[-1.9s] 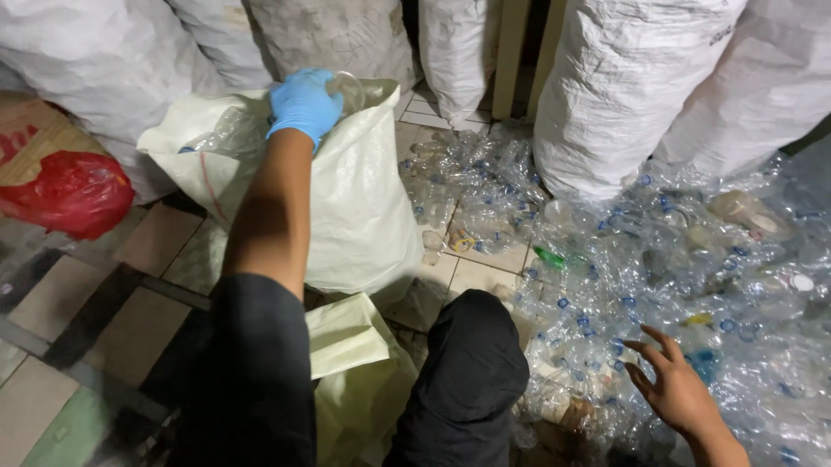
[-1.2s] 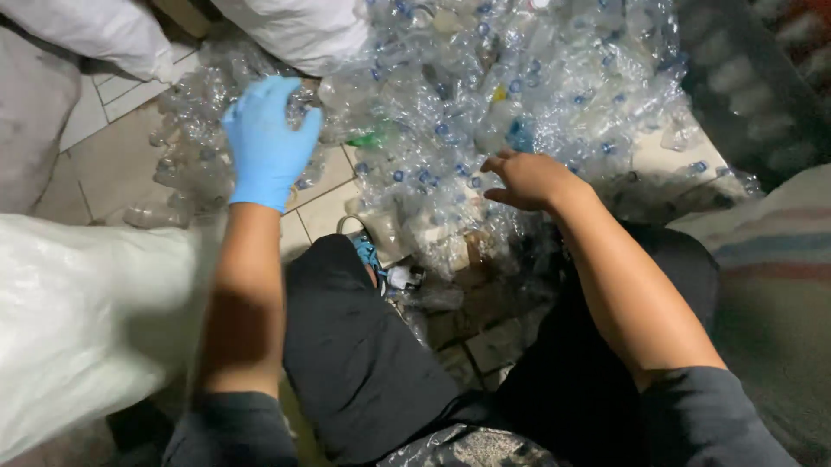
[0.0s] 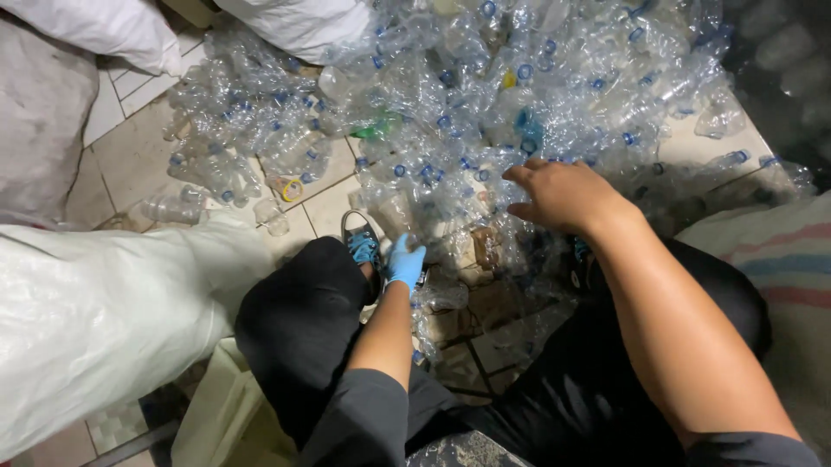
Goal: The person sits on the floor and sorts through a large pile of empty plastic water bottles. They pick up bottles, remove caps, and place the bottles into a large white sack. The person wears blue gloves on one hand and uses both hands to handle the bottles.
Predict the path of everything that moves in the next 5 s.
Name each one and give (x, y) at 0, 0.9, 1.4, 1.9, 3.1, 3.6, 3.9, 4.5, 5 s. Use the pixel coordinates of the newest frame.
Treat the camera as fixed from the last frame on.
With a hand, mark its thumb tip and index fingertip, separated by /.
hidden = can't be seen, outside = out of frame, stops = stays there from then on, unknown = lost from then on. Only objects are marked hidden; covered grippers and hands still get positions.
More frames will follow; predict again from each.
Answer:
heap of clear plastic bottles and cups: (487, 97) (487, 97) (487, 97) (487, 97) (477, 206) (465, 197) (465, 197) (455, 150) (501, 166)
left hand: (424, 243)/(409, 234) (447, 223)/(441, 221) (450, 236)/(442, 237) (347, 69)/(334, 73) (446, 209)/(445, 194) (327, 145)/(316, 133) (250, 109)/(224, 125) (377, 71)/(383, 43) (469, 105)/(462, 95)
right hand: (511, 212)/(512, 181) (526, 202)/(529, 171) (544, 188)/(539, 162) (620, 31)/(637, 25) (530, 179)/(505, 145) (678, 95)/(665, 89) unknown

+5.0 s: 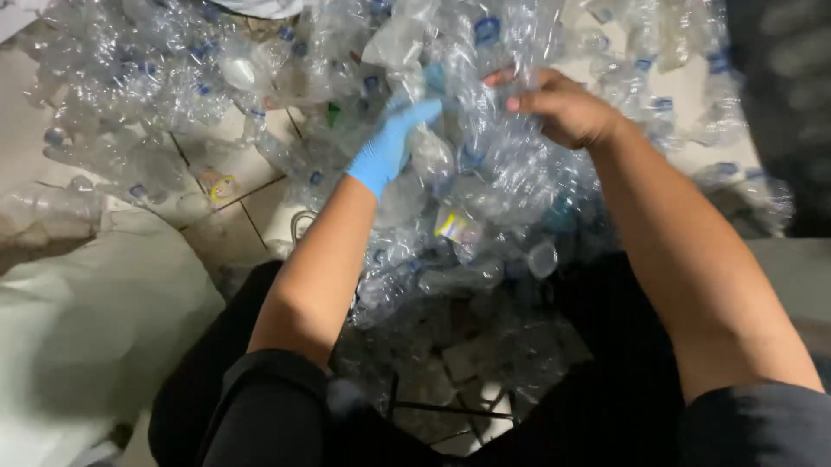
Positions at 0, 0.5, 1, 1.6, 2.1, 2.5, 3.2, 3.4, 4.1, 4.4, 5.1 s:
clear plastic bottle with blue cap: hidden hidden hidden hidden hidden hidden hidden hidden hidden (431, 205) (498, 251)
heap of clear plastic bottles and cups: (474, 149) (437, 152) (418, 150) (418, 150) (357, 153) (407, 121) (431, 167) (410, 199) (396, 211) stops
left hand: (443, 108)/(432, 88) (474, 252)/(451, 209) (417, 275)/(404, 245) (184, 119)/(168, 137) (37, 37)/(25, 38) (292, 34)/(303, 39) (438, 179)/(423, 144) (445, 254)/(443, 210) (433, 210)/(420, 202) (463, 226)/(445, 202) (504, 278)/(491, 242)
right hand: (511, 107)/(491, 83) (488, 255)/(484, 217) (505, 265)/(497, 217) (640, 56)/(665, 47) outside/(524, 1) (476, 13)/outside (441, 181)/(453, 104) (468, 233)/(457, 165) (451, 297)/(453, 245) (490, 277)/(491, 237) (492, 261)/(503, 232)

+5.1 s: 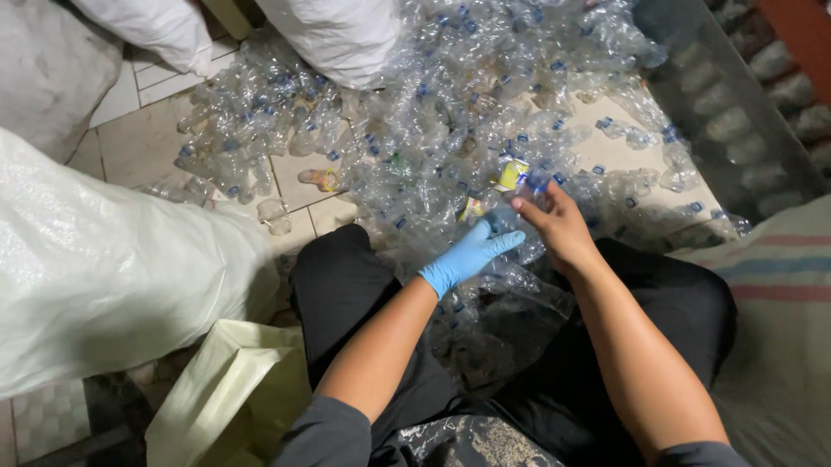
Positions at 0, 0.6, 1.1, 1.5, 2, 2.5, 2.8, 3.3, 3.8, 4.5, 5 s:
small pale yellow sack: (231, 396) (231, 396) (231, 396) (231, 396) (231, 396) (231, 396) (231, 396) (231, 396) (231, 396) (212, 454) (197, 455)
clear plastic bottle with blue cap: (517, 210) (543, 222) (503, 208) (520, 224) (506, 214) (496, 221) (504, 211) (547, 171) (399, 199) outside outside
left hand: (521, 237)/(512, 219) (516, 269)/(523, 241) (505, 237)/(482, 226) (496, 226)/(513, 255) (519, 232)/(495, 246) (480, 232)/(476, 240) (489, 237)/(490, 231) (371, 290)/(354, 249) (236, 463)/outside outside outside
right hand: (511, 203)/(521, 186) (570, 216)/(526, 168) (484, 201)/(502, 189) (560, 228)/(511, 177) (502, 210)/(502, 189) (480, 207)/(509, 209) (485, 206)/(508, 196) (527, 175)/(550, 161) (398, 206)/(398, 193) outside outside

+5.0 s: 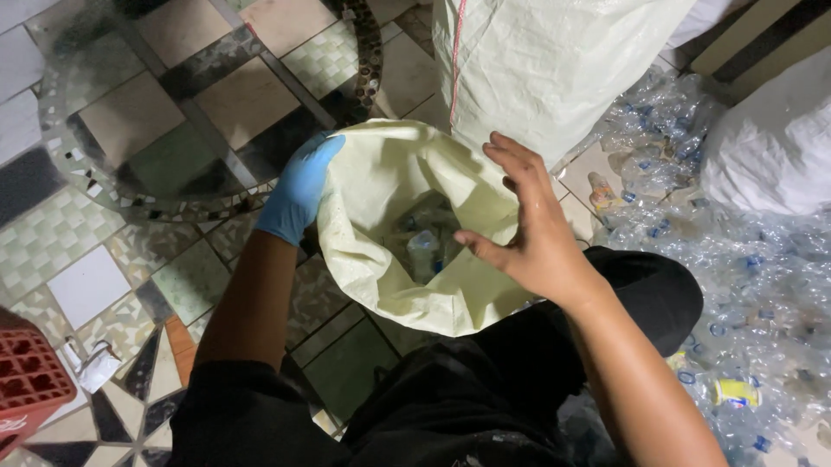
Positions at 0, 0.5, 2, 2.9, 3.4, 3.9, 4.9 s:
small pale yellow sack: (422, 227) (427, 222) (528, 196) hidden hidden hidden hidden
clear plastic bottle with blue neck ring: hidden hidden hidden (795, 342) (827, 351) (791, 368) (771, 379)
left hand: (349, 141)/(348, 137) (336, 128)/(338, 125) (689, 288)/(761, 233) (762, 382)/(771, 317) (774, 358)/(821, 350) (767, 365)/(785, 360) (720, 360)/(728, 386)
right hand: (459, 230)/(487, 142) (538, 230)/(546, 204) outside (774, 365)/(777, 365) outside (816, 378)/(819, 370) outside

